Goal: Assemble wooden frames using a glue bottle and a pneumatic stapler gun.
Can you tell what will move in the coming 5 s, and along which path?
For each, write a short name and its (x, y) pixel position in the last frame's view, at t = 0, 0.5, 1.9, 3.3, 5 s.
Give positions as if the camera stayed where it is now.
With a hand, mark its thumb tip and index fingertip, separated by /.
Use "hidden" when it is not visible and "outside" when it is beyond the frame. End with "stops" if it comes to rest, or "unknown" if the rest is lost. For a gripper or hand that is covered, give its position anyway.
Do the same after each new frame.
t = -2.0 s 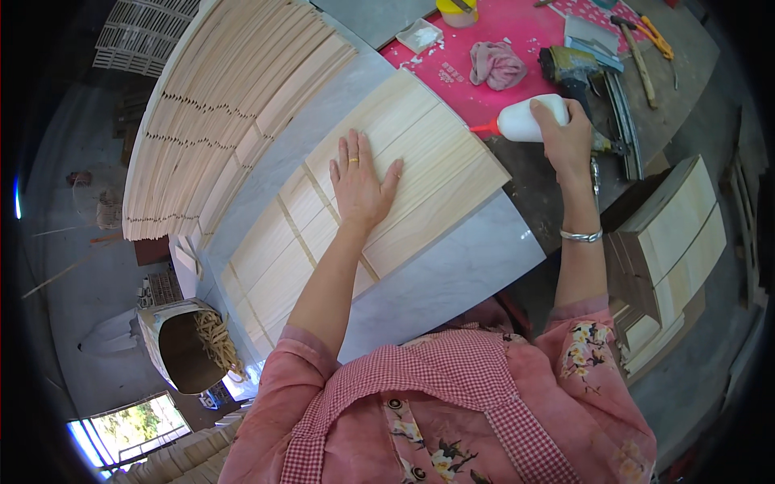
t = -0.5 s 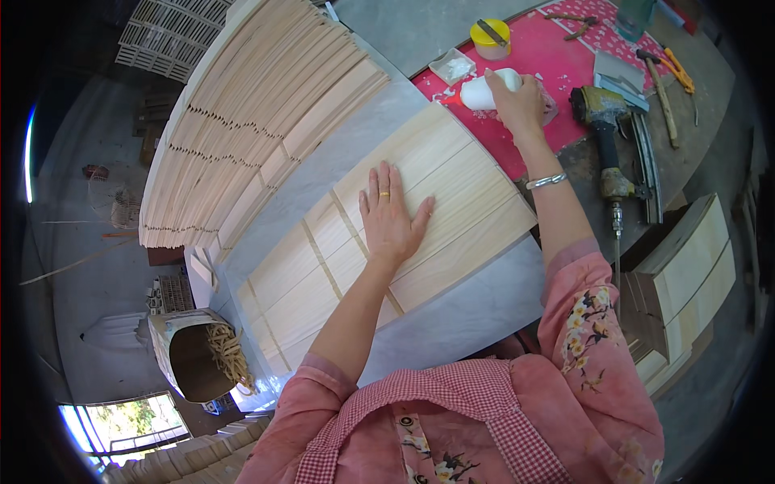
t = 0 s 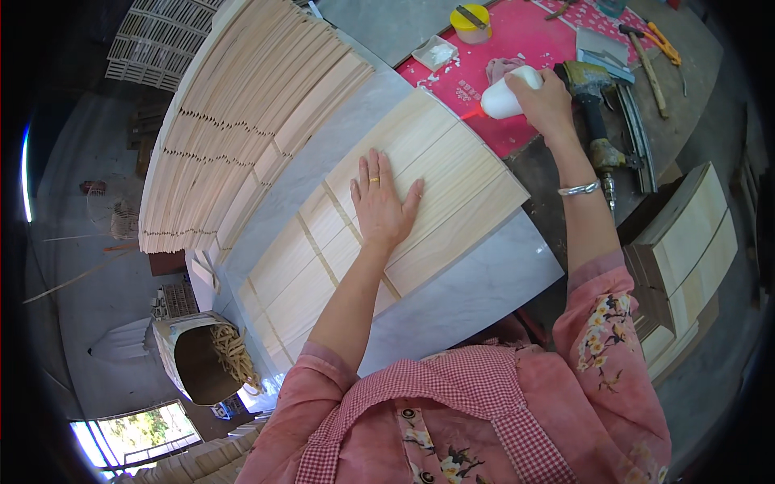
white glue bottle with red nozzle: (506, 96) (545, 133) (355, 166) (339, 222) (269, 282)
right hand: (510, 76)/(530, 82) (551, 115)/(566, 116) (357, 154)/(384, 143) (345, 209)/(367, 192) (274, 267)/(289, 256)

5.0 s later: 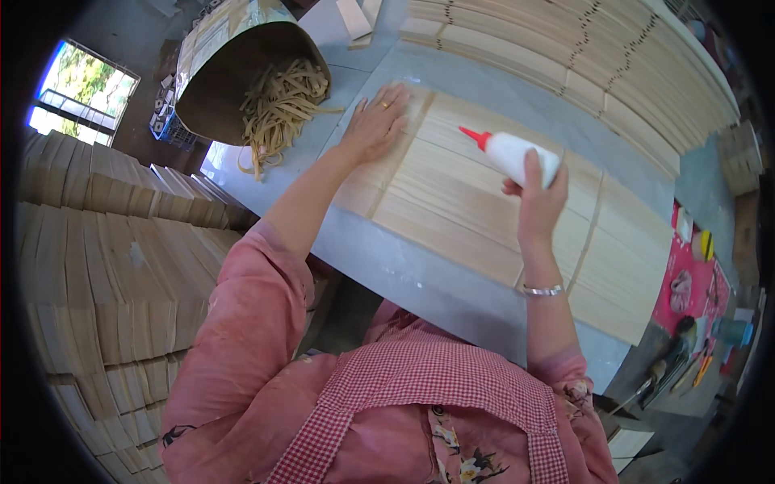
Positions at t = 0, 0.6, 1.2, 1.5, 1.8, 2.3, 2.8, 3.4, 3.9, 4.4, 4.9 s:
white glue bottle with red nozzle: (517, 157) (467, 117) (432, 199) (422, 224) (499, 238) (690, 282) (682, 260) stops
grooved wooden strip (folding frame): (466, 249) (466, 249) (466, 249) (466, 249) (466, 249) (466, 249) (522, 244) (521, 218) (527, 195) (530, 169) (523, 181)
right hand: (534, 157)/(536, 163) (474, 112)/(493, 120) (439, 193)/(460, 188) (430, 217)/(448, 211) (516, 240)/(519, 226) (679, 280)/(687, 293) (596, 305)/(626, 282) (588, 294)/(598, 283) (625, 292)/(629, 290) (619, 263)/(620, 242) (552, 292)/(561, 285)

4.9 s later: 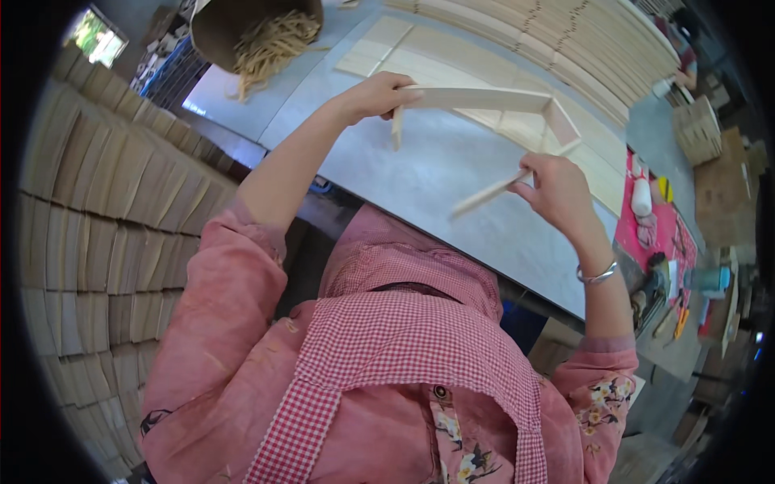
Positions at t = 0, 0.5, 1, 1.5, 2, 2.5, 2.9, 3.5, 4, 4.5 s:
grooved wooden strip (folding frame): (484, 109) (473, 179) (471, 181) (480, 180) (467, 192) (462, 196) (464, 174) (475, 174) (467, 176) (471, 181)
tan rubber band: hidden hidden hidden (316, 45) (316, 45) (321, 34) (357, 70) (428, 150) (481, 217) hidden
left hand: (416, 100)/(409, 107) (420, 126)/(416, 132) (407, 146)/(405, 126) (395, 192)/(410, 134) (408, 203)/(418, 140) (407, 207)/(419, 144) (399, 195)/(402, 123) (396, 189)/(405, 125) (386, 192)/(397, 127) (385, 186)/(395, 132)
right hand: (520, 185)/(528, 178) (455, 203)/(471, 199) (455, 204)/(472, 200) (396, 183)/(417, 180) (348, 65)/(349, 54) (351, 29)/(355, 30) (429, 100)/(430, 102) (397, 202)/(403, 199) (558, 239)/(563, 217) (543, 222)/(545, 195)

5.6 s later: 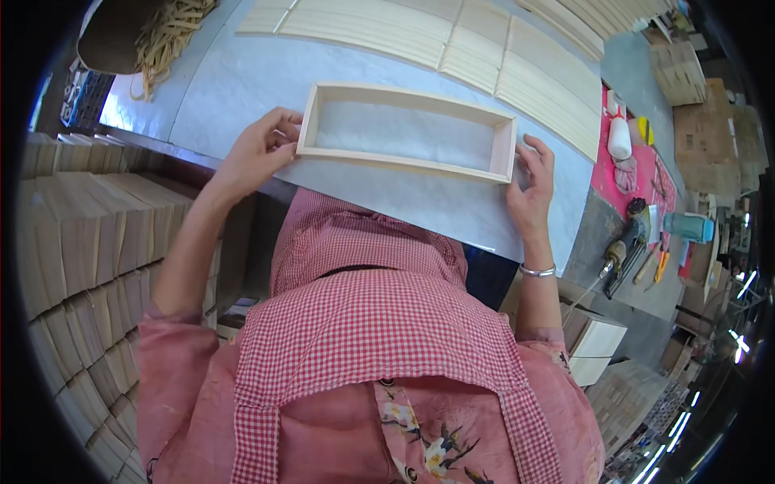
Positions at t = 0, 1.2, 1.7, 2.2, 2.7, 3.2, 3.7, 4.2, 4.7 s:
white glue bottle with red nozzle: (619, 137) (619, 137) (609, 124) (644, 143) (526, 139) (422, 150) (411, 132) (412, 95) (476, 117)
grooved wooden strip (folding frame): (408, 132) (427, 128) stops
left hand: (300, 152)/(302, 143) (310, 96)/(317, 116) (233, 123)/(231, 144) (254, 112)/(240, 139) (243, 165)/(230, 186) (240, 204)/(239, 227) (259, 229)/(256, 249) (261, 250)/(264, 262) (261, 255)/(271, 263)
right hand: (511, 168)/(517, 144) (516, 154)/(514, 157) (600, 127)/(614, 140) (634, 139)/(649, 159) (524, 147)/(551, 134) (434, 157)/(457, 121) (412, 144)/(447, 104) (410, 105)/(450, 71) (471, 124)/(512, 100)

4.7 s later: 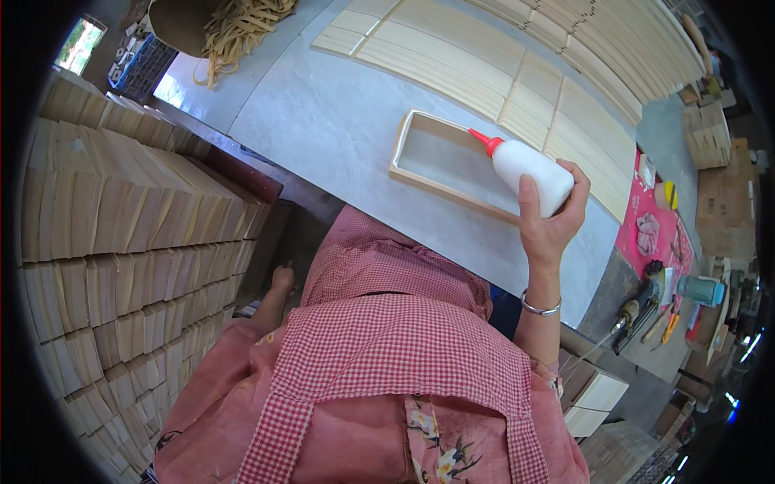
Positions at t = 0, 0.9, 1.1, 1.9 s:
white glue bottle with red nozzle: (528, 173) (607, 236) (607, 248) (477, 228)
right hand: (522, 178)/(560, 161) (598, 235)/(625, 232) (598, 246)/(626, 242) (481, 230)/(518, 203)

